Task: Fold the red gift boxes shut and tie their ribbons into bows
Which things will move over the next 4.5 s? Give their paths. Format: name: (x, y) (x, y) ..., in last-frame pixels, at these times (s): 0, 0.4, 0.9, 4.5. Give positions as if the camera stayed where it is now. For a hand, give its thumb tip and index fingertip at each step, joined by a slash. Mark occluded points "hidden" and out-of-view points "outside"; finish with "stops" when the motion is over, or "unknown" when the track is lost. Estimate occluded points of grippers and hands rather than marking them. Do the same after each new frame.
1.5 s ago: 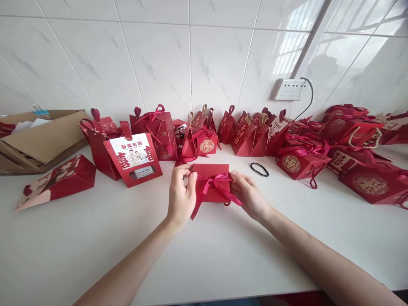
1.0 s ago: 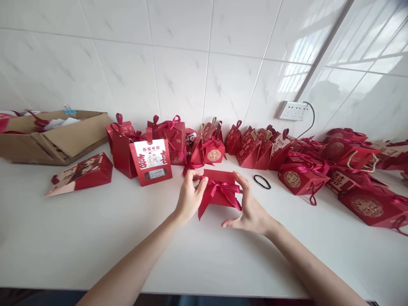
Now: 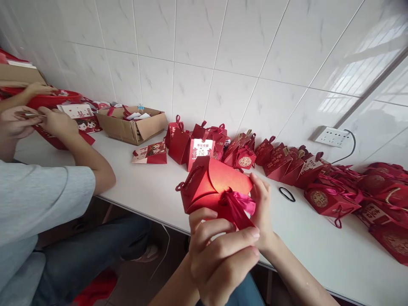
red gift box with ribbon bow and gold emblem: (215, 190) (213, 190) (237, 180) hidden
left hand: (250, 234)/(252, 252) (254, 229)/(255, 251) (265, 248)/(270, 265) (149, 144)/(149, 147)
right hand: (234, 200)/(252, 171) (235, 200)/(251, 175) (256, 190)/(243, 179) (231, 210)/(229, 220)

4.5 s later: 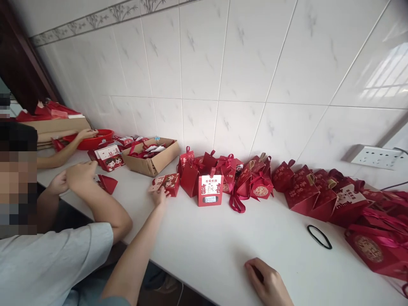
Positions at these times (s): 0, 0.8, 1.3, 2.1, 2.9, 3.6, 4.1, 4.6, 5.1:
red gift box with cartoon wedding couple: (166, 184) (282, 209) (287, 206) (266, 213) (265, 214) (271, 212) (271, 214) (274, 213) (277, 212)
left hand: (162, 181)/(162, 183) (226, 205)/(221, 198) (279, 193)/(273, 195) (266, 178)/(259, 191) (266, 177)/(261, 189) (267, 183)/(270, 185) (270, 184)/(270, 187) (279, 195)/(281, 192) (276, 192)/(282, 192)
right hand: (245, 265)/(245, 275) (259, 194)/(265, 208) (287, 184)/(286, 190) (272, 188)/(270, 185) (272, 191)/(272, 188) (275, 192)/(281, 181) (275, 192)/(282, 191) (283, 195)/(291, 190) (286, 193)/(293, 186)

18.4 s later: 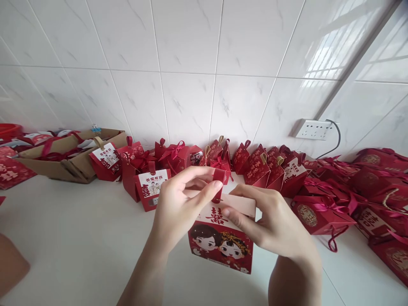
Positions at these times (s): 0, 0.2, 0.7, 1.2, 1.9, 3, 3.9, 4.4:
red gift box with cartoon wedding couple: (222, 234) (219, 234) (215, 240) (215, 224) (224, 230) (218, 219) (217, 218) (222, 214)
left hand: (222, 181)/(217, 174) (224, 190)/(222, 191) (218, 187)/(221, 188) (218, 187)/(212, 199) (222, 185)/(222, 198) (213, 186)/(214, 195) (214, 186)/(215, 186) (224, 192)/(226, 192)
right hand: (224, 206)/(226, 208) (224, 208)/(225, 199) (223, 206)/(223, 213) (226, 193)/(223, 200) (235, 194)/(231, 202) (230, 189)/(229, 194) (232, 188)/(229, 193) (236, 189)/(234, 191)

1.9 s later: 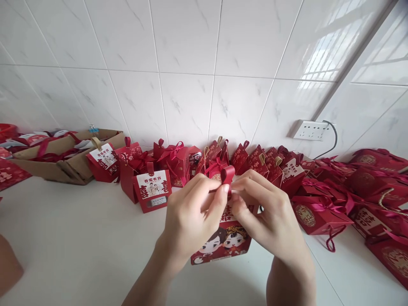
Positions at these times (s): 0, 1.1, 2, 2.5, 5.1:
red gift box with cartoon wedding couple: (223, 231) (217, 220) (216, 219) (222, 215) hidden
left hand: (222, 186)/(221, 198) (212, 187)/(213, 196) (213, 186)/(214, 187) (223, 193)/(226, 193) unknown
right hand: (235, 195)/(231, 202) (229, 190)/(228, 194) (232, 188)/(229, 194) (235, 190)/(233, 192) unknown

